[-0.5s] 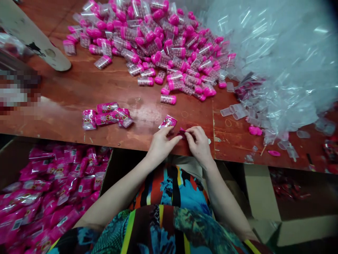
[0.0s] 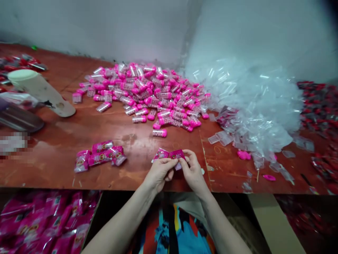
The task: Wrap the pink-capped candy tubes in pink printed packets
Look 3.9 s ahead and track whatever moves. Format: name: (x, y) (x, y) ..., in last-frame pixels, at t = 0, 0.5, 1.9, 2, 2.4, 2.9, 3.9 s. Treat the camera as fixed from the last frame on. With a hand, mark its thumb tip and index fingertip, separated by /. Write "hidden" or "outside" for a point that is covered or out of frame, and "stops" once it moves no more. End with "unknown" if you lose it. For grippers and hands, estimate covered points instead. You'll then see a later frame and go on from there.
pink printed packet: (177, 157) (174, 143) (180, 154) (183, 159) (181, 155) (175, 151) (179, 156)
pink-capped candy tube: (160, 133) (160, 133) (174, 147) (177, 150) (193, 153) (184, 165) (183, 169)
left hand: (183, 158)/(176, 169) (178, 143)/(171, 152) (182, 153)/(179, 157) (186, 159)/(180, 164) (182, 155)/(178, 159) (177, 150)/(175, 156) (186, 162)/(184, 168)
right hand: (179, 157)/(180, 153) (178, 140)/(174, 139) (178, 152)/(177, 147) (178, 153)/(178, 147) (196, 150)/(192, 153) (184, 167)/(183, 164) (182, 171)/(183, 155)

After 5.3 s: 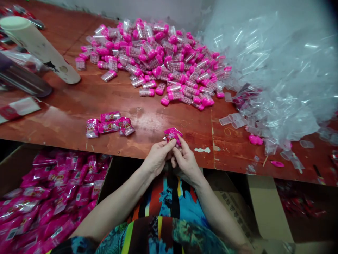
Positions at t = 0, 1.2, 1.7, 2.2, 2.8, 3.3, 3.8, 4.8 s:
pink printed packet: (172, 137) (146, 130) stops
pink-capped candy tube: (174, 142) (146, 130) stops
pink printed packet: hidden (179, 128) (182, 126) (174, 121) (174, 122) (178, 128) stops
pink-capped candy tube: hidden hidden hidden (203, 100) (196, 131) (194, 139) (188, 142) (187, 145)
left hand: (182, 140)/(177, 152) (187, 127)/(178, 138) (188, 124)/(181, 132) (179, 120)/(172, 129) (177, 123)/(172, 128) (182, 127)/(176, 132) (186, 128)/(181, 138) (187, 133)/(181, 149)
right hand: (170, 148)/(168, 136) (184, 132)/(187, 127) (191, 126)/(185, 123) (193, 108)/(192, 107) (197, 123)/(190, 124) (192, 140)/(195, 133) (183, 145)/(189, 138) (188, 144)/(183, 136)

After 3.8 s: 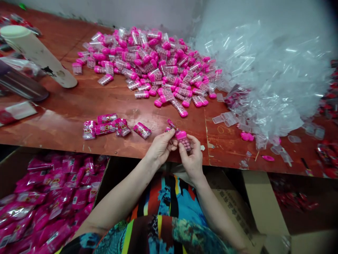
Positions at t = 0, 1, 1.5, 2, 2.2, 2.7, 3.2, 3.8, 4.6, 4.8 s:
pink printed packet: (173, 128) (172, 129) (173, 129) (170, 132) (170, 133) (172, 134) (173, 134) stops
pink-capped candy tube: (183, 140) (182, 143) (182, 141) (179, 142) (180, 142) (180, 144) (179, 145) (178, 144) stops
left hand: (180, 127)/(176, 136) (182, 131)/(177, 146) (180, 132)/(177, 144) (178, 132)/(173, 148) (181, 134)/(173, 150) (182, 136)/(175, 147) (182, 139)/(177, 151) (181, 137)/(177, 151) (181, 137)/(177, 150) (181, 140)/(178, 152)
right hand: (179, 143)/(184, 136) (183, 142)/(178, 135) (182, 141)/(181, 130) (178, 144)/(179, 132) (178, 145)/(180, 131) (175, 150)/(177, 132) (175, 151)/(178, 134) (176, 148)/(179, 133) (174, 149)/(177, 133) (174, 149)/(175, 134)

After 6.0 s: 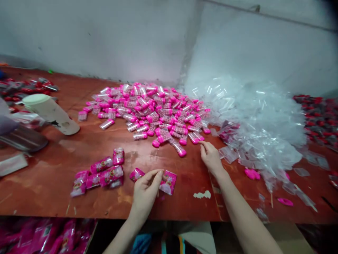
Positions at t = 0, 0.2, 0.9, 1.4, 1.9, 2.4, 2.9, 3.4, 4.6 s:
left hand: (165, 172)/(165, 176) (153, 137)/(154, 138) (160, 126)/(154, 125) (156, 124)/(147, 123) (156, 125)/(149, 124) (158, 123)/(150, 120) (156, 123)/(149, 123) stops
right hand: (200, 145)/(196, 143) (190, 138)/(191, 134) (173, 145)/(175, 139) (173, 143)/(173, 138) (173, 142)/(172, 138) (198, 124)/(199, 120) (200, 111)/(199, 111) (191, 116)/(187, 111) (187, 102)/(188, 98)

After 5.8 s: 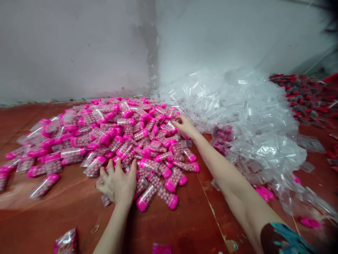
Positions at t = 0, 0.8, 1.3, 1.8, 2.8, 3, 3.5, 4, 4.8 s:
pink printed packet: (162, 249) (162, 249) (162, 249) (162, 249) (162, 249) (162, 249) outside outside outside
pink-capped candy tube: hidden hidden hidden hidden (198, 232) (200, 227) hidden hidden outside
left hand: (130, 159)/(120, 158) (133, 158)/(123, 157) (127, 152)/(128, 152) (151, 207)/(157, 201) outside outside/(173, 253) outside outside outside
right hand: (172, 122)/(173, 119) (170, 134)/(171, 136) (194, 160)/(187, 154) (184, 197)/(177, 188) (200, 242)/(199, 237) (203, 244)/(206, 232) outside/(179, 247) outside outside

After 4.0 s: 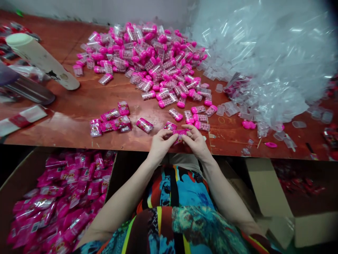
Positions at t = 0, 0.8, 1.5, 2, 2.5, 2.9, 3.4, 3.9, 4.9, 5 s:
pink printed packet: (180, 134) (177, 135) (178, 139) (172, 131) (171, 128) (172, 129) (172, 129) (177, 136) (102, 143) (102, 143)
pink-capped candy tube: hidden (191, 128) (191, 128) (194, 131) (183, 139) (183, 141) (180, 140) (179, 140) (102, 143) (102, 143)
left hand: (183, 134)/(176, 135) (186, 137)/(175, 144) (178, 134)/(171, 142) (171, 130)/(167, 134) (175, 127)/(172, 135) (184, 129)/(180, 145) (182, 132)/(178, 143) (187, 139)/(182, 153) (168, 137)/(175, 130) (167, 137)/(175, 130)
right hand: (180, 133)/(179, 127) (178, 136)/(178, 131) (187, 133)/(183, 129) (191, 134)/(190, 130) (180, 143)/(179, 135) (180, 143)/(179, 132) (179, 144)/(177, 132) (181, 140)/(176, 132) (200, 132)/(199, 126) (200, 132)/(198, 126)

